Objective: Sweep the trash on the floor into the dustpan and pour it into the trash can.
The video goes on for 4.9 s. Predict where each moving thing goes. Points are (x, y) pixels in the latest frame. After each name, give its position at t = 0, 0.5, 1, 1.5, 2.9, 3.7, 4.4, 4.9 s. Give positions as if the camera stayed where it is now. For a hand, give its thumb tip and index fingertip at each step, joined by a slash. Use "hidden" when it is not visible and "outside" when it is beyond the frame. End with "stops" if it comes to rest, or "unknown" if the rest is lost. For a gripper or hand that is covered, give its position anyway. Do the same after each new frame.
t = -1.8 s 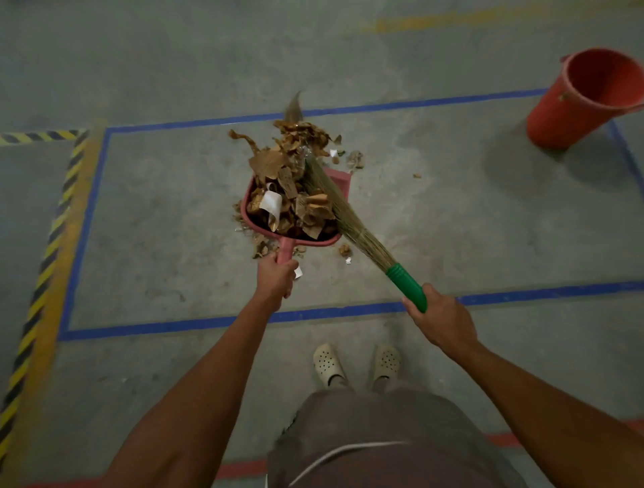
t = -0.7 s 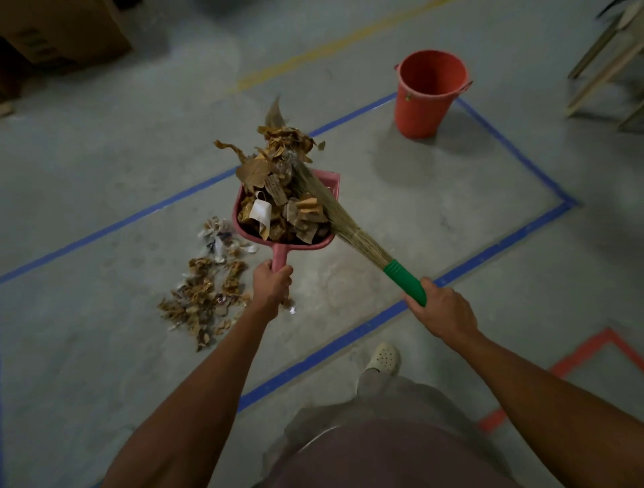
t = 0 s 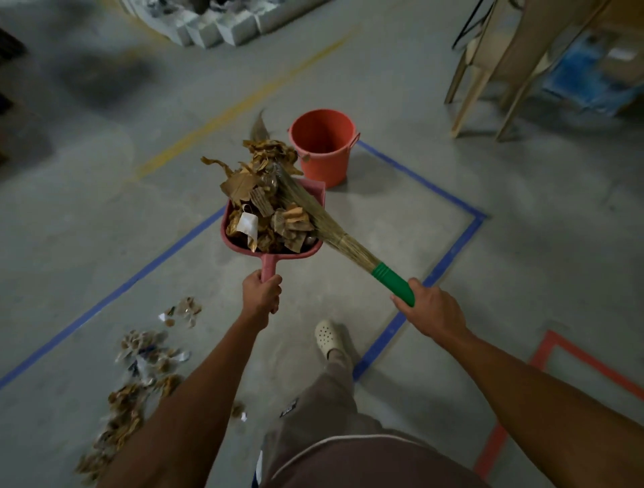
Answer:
pink plastic dustpan: (274, 221) (302, 129) (314, 85) (321, 87) (312, 84) (316, 70) (274, 138) (262, 281)
grass broom with green handle: (360, 256) (371, 156) (374, 103) (367, 101) (351, 91) (372, 78) (338, 120) (319, 199)
bunch of brown cardboard and paper scraps: (266, 202) (293, 150) (297, 128) (312, 139) (327, 147) stops
left hand: (278, 280)/(277, 280) (303, 176)/(300, 176) (318, 120)/(316, 121) (321, 105)/(321, 107) (310, 90)/(307, 91) (323, 82)/(327, 96) (297, 161)/(304, 164) (303, 299)/(309, 295)
right hand: (394, 297)/(414, 296) (400, 186)/(416, 187) (400, 121)/(411, 122) (387, 110)/(396, 111) (363, 95)/(373, 101) (387, 92)/(395, 99) (364, 133)/(370, 137) (350, 207)/(356, 204)

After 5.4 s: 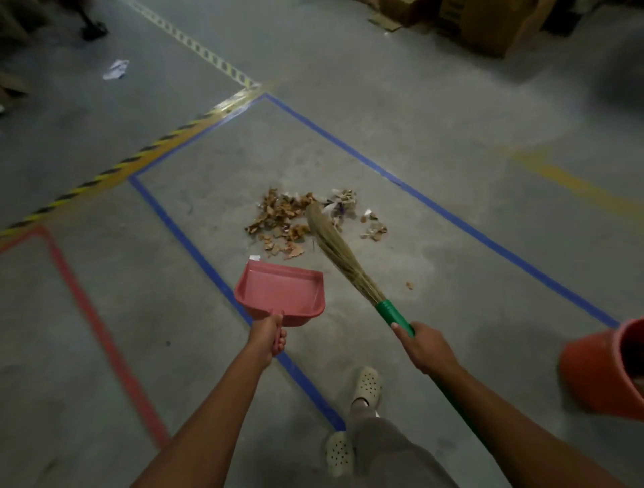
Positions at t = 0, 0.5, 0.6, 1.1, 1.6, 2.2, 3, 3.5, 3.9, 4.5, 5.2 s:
pink plastic dustpan: (281, 293) (265, 286) (265, 289) (271, 304) (271, 283) (256, 297) (257, 267) (300, 238) (324, 231) (313, 239) (293, 225)
grass broom with green handle: (374, 296) (336, 291) (331, 295) (331, 303) (321, 267) (294, 288) (309, 256) (363, 248) (384, 257) (364, 257) (330, 239)
bunch of crumpled brown paper and wrappers: (287, 216) (287, 216) (287, 216) (287, 216) (287, 216) (287, 216) (288, 217) (298, 209) (298, 209) (298, 209) (292, 201)
bunch of clear plastic and paper scraps: (340, 206) (340, 206) (340, 206) (340, 206) (340, 206) (340, 206) (340, 206) (340, 206) (340, 206) (340, 206) (312, 195)
left hand: (281, 316)/(283, 325) (266, 304)/(269, 311) (267, 307)/(270, 314) (273, 318)/(275, 325) (274, 302)/(276, 305) (259, 309)/(261, 314) (258, 280)/(258, 287) (297, 251)/(295, 257) (320, 243)/(317, 248) (308, 251)/(305, 256) (289, 246)/(290, 248)
right hand: (391, 323)/(404, 337) (356, 307)/(367, 314) (351, 310)/(362, 314) (349, 309)/(359, 312) (333, 278)/(341, 285) (307, 293)/(317, 295) (314, 269)/(321, 278) (359, 262)/(361, 275) (376, 273)/(382, 283) (360, 273)/(366, 275) (336, 259)/(344, 249)

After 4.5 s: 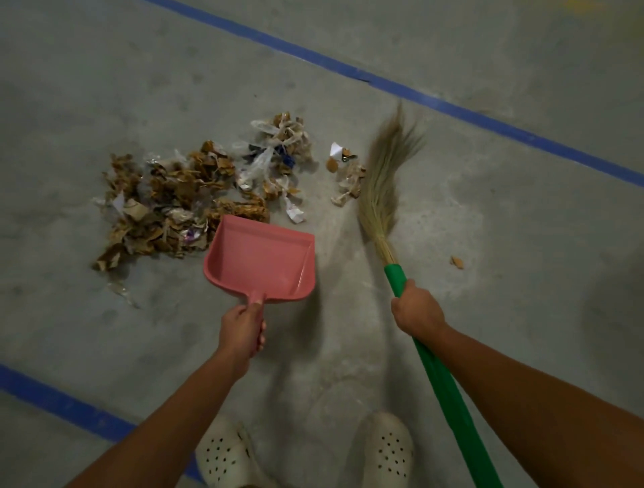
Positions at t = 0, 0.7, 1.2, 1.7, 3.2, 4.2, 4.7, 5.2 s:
pink plastic dustpan: (262, 262) (193, 253) (139, 268) (148, 262) (175, 296) (139, 266) outside hidden
grass broom with green handle: (388, 256) (310, 250) (294, 225) (293, 154) (263, 272) (250, 272) (245, 272) hidden
bunch of crumpled brown paper and wrappers: (191, 196) (163, 179) (145, 181) (145, 181) (159, 279) (113, 248) outside hidden
bunch of clear plastic and paper scraps: (275, 154) (217, 147) (193, 166) stops
left hand: (261, 296)/(260, 313) (206, 316)/(212, 326) (153, 336)/(165, 344) (143, 310)/(142, 327) (172, 307)/(173, 333) (148, 317)/(147, 333) outside unknown
right hand: (397, 297)/(406, 293) (350, 304)/(357, 266) (345, 290)/(363, 279) (305, 206)/(320, 200) (314, 286)/(313, 274) (312, 318)/(316, 297) (497, 476)/(493, 389) unknown

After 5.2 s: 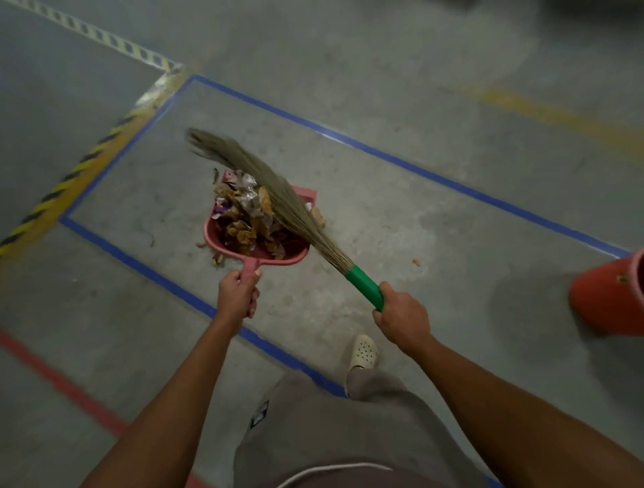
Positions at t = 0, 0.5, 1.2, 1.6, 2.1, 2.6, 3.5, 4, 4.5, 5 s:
pink plastic dustpan: (260, 229) (269, 249) (521, 307) outside outside outside outside outside outside outside
grass broom with green handle: (334, 256) (348, 298) (577, 400) outside outside outside outside outside outside outside
bunch of crumpled brown paper and wrappers: (249, 214) (266, 216) (481, 245) outside outside outside outside outside stops
left hand: (259, 272)/(255, 279) (260, 299)/(254, 306) (478, 353)/(463, 356) outside outside outside outside outside outside outside
right hand: (375, 306)/(382, 294) (379, 371)/(393, 356) outside outside outside outside outside outside outside outside

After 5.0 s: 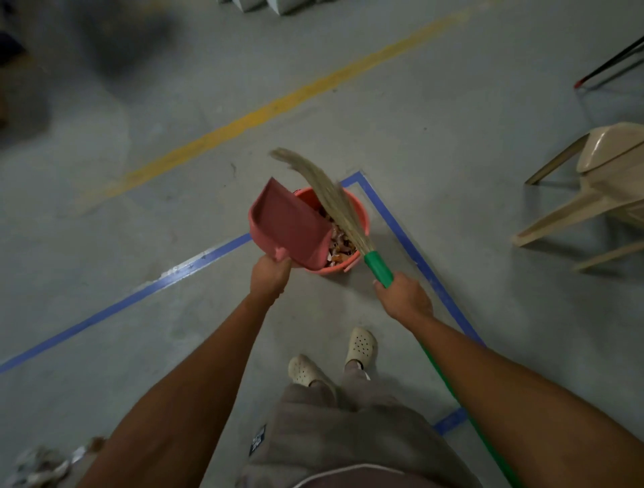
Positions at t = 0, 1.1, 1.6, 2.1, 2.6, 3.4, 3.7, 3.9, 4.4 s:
pink plastic dustpan: (290, 227) outside outside outside outside outside outside outside outside
grass broom with green handle: (363, 244) (96, 458) outside outside outside outside outside outside outside
bunch of clear plastic and paper scraps: (40, 466) (40, 466) (40, 466) (40, 466) (40, 466) (40, 466) (40, 466) outside outside
left hand: (287, 252)/(284, 271) outside outside outside outside outside outside outside outside
right hand: (377, 280)/(393, 285) (148, 477)/(173, 456) outside outside outside outside outside outside outside

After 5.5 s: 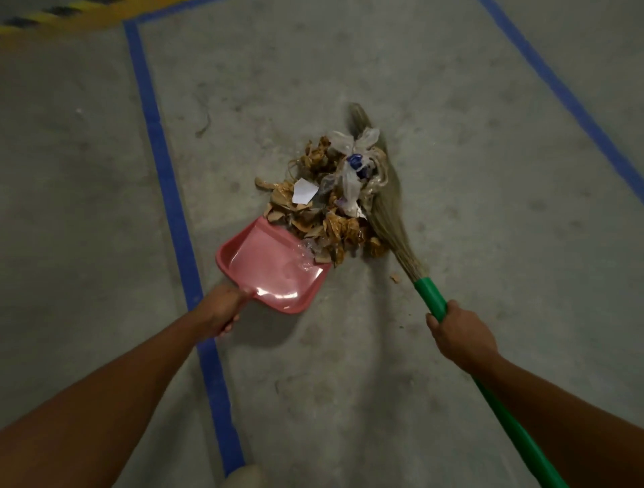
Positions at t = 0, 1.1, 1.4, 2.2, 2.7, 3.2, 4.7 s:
pink plastic dustpan: (273, 266) (295, 247) (306, 241) (330, 213) (376, 134) hidden hidden
grass broom with green handle: (415, 271) (382, 291) (383, 302) (436, 303) (619, 349) hidden hidden
bunch of clear plastic and paper scraps: (340, 191) (318, 196) (320, 208) (336, 182) (405, 37) hidden hidden
left hand: (254, 287)/(242, 305) (287, 267)/(286, 284) (289, 263)/(294, 278) (326, 270)/(320, 276) (351, 285)/(332, 284) unknown
right hand: (429, 312)/(446, 317) (410, 339)/(423, 334) (412, 349)/(425, 342) (478, 382)/(494, 374) outside unknown

